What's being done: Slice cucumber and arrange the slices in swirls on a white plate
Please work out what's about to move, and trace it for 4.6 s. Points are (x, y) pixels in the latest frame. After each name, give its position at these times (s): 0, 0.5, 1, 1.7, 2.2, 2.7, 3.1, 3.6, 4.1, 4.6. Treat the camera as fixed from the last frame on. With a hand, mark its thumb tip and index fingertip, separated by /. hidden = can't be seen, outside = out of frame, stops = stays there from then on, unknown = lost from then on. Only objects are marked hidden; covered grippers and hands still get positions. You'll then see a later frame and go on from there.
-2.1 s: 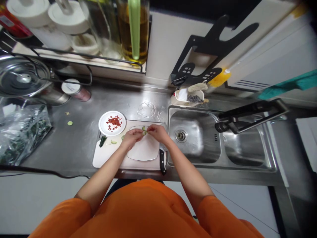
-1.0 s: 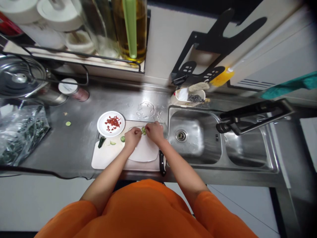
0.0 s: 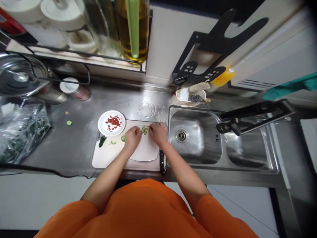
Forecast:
thin cucumber slice: hidden hidden (122, 138) (145, 146) (151, 144) (153, 145) (155, 144) stops
left hand: (139, 131)/(139, 130) (120, 140)/(119, 137) (122, 139)/(122, 138) (145, 148)/(142, 147) (149, 145)/(147, 142) (152, 146)/(152, 144) (151, 144)/(151, 144) (152, 144)/(152, 144) (151, 147)/(153, 145) (152, 151)/(155, 145)
right hand: (151, 128)/(150, 129) (150, 147)/(149, 148) (148, 150)/(147, 151) (148, 147)/(148, 148) (153, 147)/(153, 147) (156, 147)/(155, 147) (159, 143)/(157, 142) (158, 141)/(158, 141) (159, 151)/(157, 144) (159, 153)/(158, 142)

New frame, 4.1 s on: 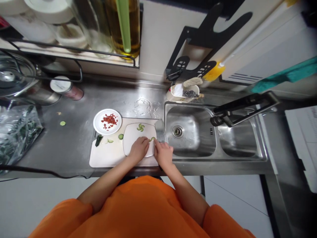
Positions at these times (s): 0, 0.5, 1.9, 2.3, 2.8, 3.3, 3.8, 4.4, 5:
thin cucumber slice: hidden hidden hidden (119, 137) (117, 136) (146, 147) (149, 150) (153, 140) (153, 140)
left hand: (148, 144)/(151, 141) (149, 147)/(152, 141) (122, 140)/(123, 136) (119, 138)/(119, 135) (119, 139)/(119, 137) (145, 149)/(143, 148) (149, 148)/(148, 146) (150, 138)/(151, 136) (150, 137)/(152, 136)
right hand: (156, 146)/(155, 140) (156, 148)/(155, 138) (156, 148)/(155, 139) (151, 150)/(149, 144) (149, 151)/(146, 147) (149, 147)/(146, 147) (152, 150)/(150, 151) (156, 142)/(155, 144) (156, 141)/(155, 144)

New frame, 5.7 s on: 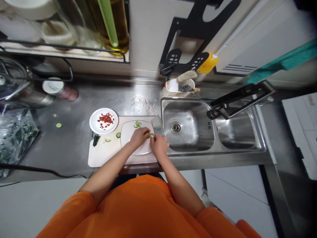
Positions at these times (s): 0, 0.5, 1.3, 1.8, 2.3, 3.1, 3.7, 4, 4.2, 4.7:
thin cucumber slice: hidden hidden hidden (117, 135) (117, 135) (115, 135) (134, 146) (136, 147) stops
left hand: (148, 133)/(150, 133) (148, 133)/(149, 133) (120, 134)/(120, 133) (118, 135)/(118, 133) (118, 135)/(117, 135) (114, 136)/(115, 136) (133, 145)/(133, 145) (135, 147)/(134, 146) (134, 143)/(134, 145) (136, 147)/(136, 144)
right hand: (153, 138)/(153, 140) (153, 138)/(154, 139) (153, 145)/(153, 147) (148, 148)/(148, 150) (148, 148)/(149, 150) (147, 147)/(148, 148) (138, 143)/(136, 143) (140, 145)/(138, 147) stops

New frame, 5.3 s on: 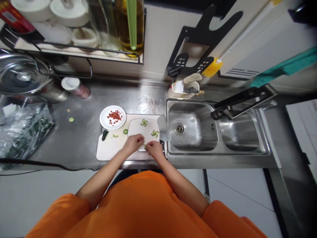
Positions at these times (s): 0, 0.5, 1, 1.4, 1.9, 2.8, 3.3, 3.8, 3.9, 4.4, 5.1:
thin cucumber slice: hidden hidden hidden hidden hidden (125, 131) (134, 134) (142, 138) (143, 138) (143, 139) (142, 143)
left hand: (142, 141)/(143, 140) (142, 142)/(144, 143) (142, 142)/(142, 143) (142, 143)/(142, 144) (142, 143)/(143, 144) (124, 132)/(124, 132) (134, 134)/(131, 135) (143, 138)/(142, 138) (143, 137)/(141, 138) (143, 137)/(145, 140) (140, 143)/(139, 142)
right hand: (148, 146)/(146, 148) (148, 145)/(147, 147) (148, 152)/(145, 149) (149, 153)/(145, 149) (148, 153)/(145, 150) (148, 151)/(147, 149) (147, 142)/(143, 140) (146, 138)/(145, 138) (146, 138)/(145, 139) (146, 140)/(144, 141) (146, 142)/(145, 143)

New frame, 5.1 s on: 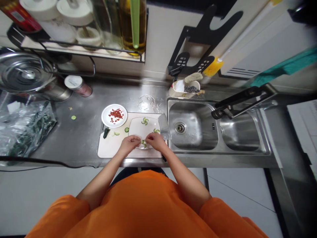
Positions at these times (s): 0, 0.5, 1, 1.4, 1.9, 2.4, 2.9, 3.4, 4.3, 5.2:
thin cucumber slice: hidden hidden hidden hidden hidden hidden hidden hidden (125, 130) (136, 132)
left hand: (141, 141)/(140, 140) (141, 145)/(142, 144) (140, 145)/(141, 144) (141, 145)/(142, 144) (140, 145)/(142, 145) (140, 145)/(142, 146) (141, 145)/(143, 146) (125, 133)/(124, 129) (127, 130)/(125, 131) (134, 129)/(136, 132)
right hand: (147, 140)/(146, 141) (146, 141)/(145, 142) (146, 140)/(145, 141) (146, 140)/(145, 142) (146, 140)/(146, 142) (147, 140)/(146, 141) (148, 142)/(148, 144) (152, 142)/(150, 143) (151, 143)/(149, 143) (139, 131)/(136, 131)

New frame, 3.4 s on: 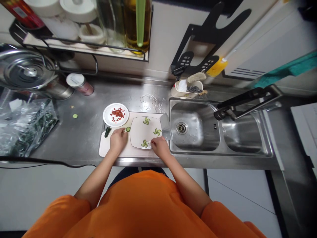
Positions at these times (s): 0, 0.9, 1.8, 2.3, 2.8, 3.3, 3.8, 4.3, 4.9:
thin cucumber slice: hidden (126, 129) (137, 131) (136, 131) stops
left hand: (126, 132)/(125, 129) (128, 130)/(126, 130) (136, 128)/(137, 131) (135, 130)/(134, 129) (131, 131)/(132, 130) (131, 130)/(131, 131) (133, 137)/(135, 132) stops
right hand: (153, 142)/(151, 143) (152, 142)/(150, 143) (140, 131)/(138, 130) (140, 130)/(139, 132) (138, 129)/(139, 131) (139, 129)/(139, 129) (140, 136)/(138, 133) stops

